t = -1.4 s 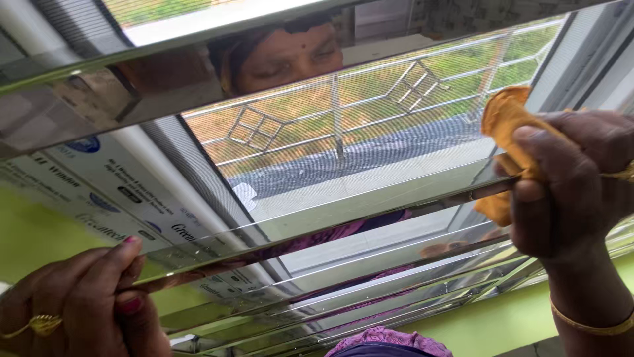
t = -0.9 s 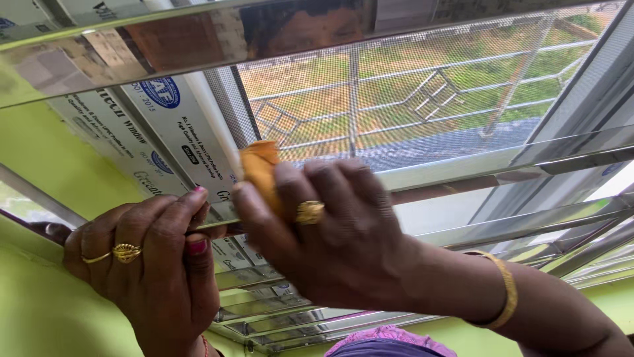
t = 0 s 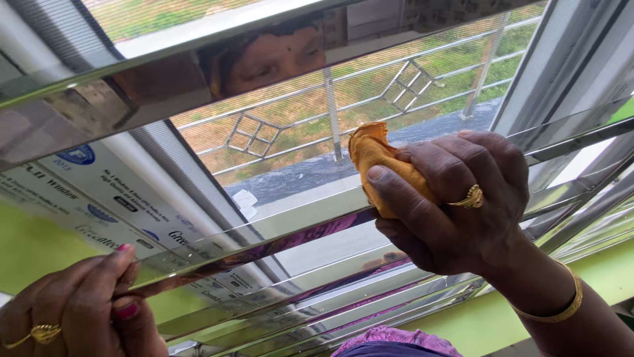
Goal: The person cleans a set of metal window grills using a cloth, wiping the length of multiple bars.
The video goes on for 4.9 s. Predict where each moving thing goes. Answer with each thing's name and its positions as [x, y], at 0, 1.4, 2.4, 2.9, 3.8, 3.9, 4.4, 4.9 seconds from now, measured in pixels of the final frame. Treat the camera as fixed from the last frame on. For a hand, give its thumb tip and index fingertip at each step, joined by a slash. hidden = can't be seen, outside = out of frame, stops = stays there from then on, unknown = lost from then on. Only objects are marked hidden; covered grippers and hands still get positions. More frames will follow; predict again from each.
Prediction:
orange cloth: [381, 164] [382, 166] [377, 164] [539, 115] [338, 173] [270, 193] [222, 220] [429, 152]
left hand: [122, 290]/[122, 259] [143, 292]/[142, 257] [130, 294]/[132, 258] [135, 296]/[133, 266] [134, 287]/[138, 255] [133, 288]/[138, 255] [134, 287]/[135, 255] [129, 299]/[132, 257]
right hand: [371, 218]/[375, 169] [382, 217]/[382, 172] [372, 210]/[375, 170] [562, 161]/[566, 111] [343, 224]/[333, 175] [278, 250]/[259, 201] [228, 265]/[209, 225] [429, 198]/[433, 150]

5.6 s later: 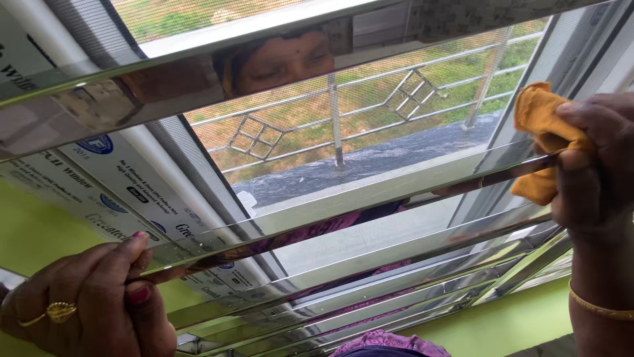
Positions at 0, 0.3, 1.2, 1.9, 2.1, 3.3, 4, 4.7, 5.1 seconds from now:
orange cloth: [543, 129] [379, 159] [313, 176] [563, 123] [562, 122] [173, 219] [450, 149] [556, 117] [308, 181]
left hand: [133, 279]/[135, 244] [128, 274]/[136, 237] [122, 270]/[130, 236] [134, 278]/[134, 244] [135, 278]/[136, 244] [145, 267]/[143, 238] [133, 283]/[135, 245] [134, 282]/[142, 245] [137, 272]/[142, 240]
right hand: [570, 154]/[563, 115] [390, 202]/[388, 158] [312, 221]/[309, 182] [577, 160]/[587, 117] [581, 153]/[588, 119] [178, 267]/[157, 227] [468, 185]/[462, 145] [590, 140]/[576, 107] [322, 221]/[311, 176]

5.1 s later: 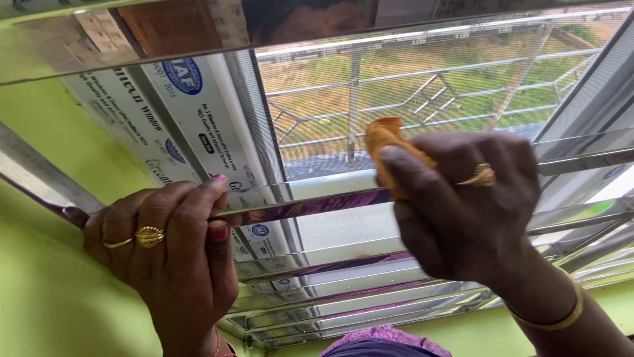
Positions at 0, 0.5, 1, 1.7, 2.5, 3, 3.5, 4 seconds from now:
orange cloth: [391, 151] [269, 168] [485, 145] outside [260, 168] [466, 149] outside [559, 146]
left hand: [217, 213]/[217, 187] [221, 209]/[217, 178] [202, 229]/[200, 196] [195, 237]/[197, 212] [237, 210]/[225, 187] [204, 227]/[207, 194] [194, 238]/[192, 214] [217, 230]/[218, 200]
right hand: [399, 192]/[395, 147] [269, 210]/[259, 170] [487, 202]/[487, 147] outside [262, 220]/[251, 178] [460, 201]/[470, 154] outside [572, 191]/[579, 142]

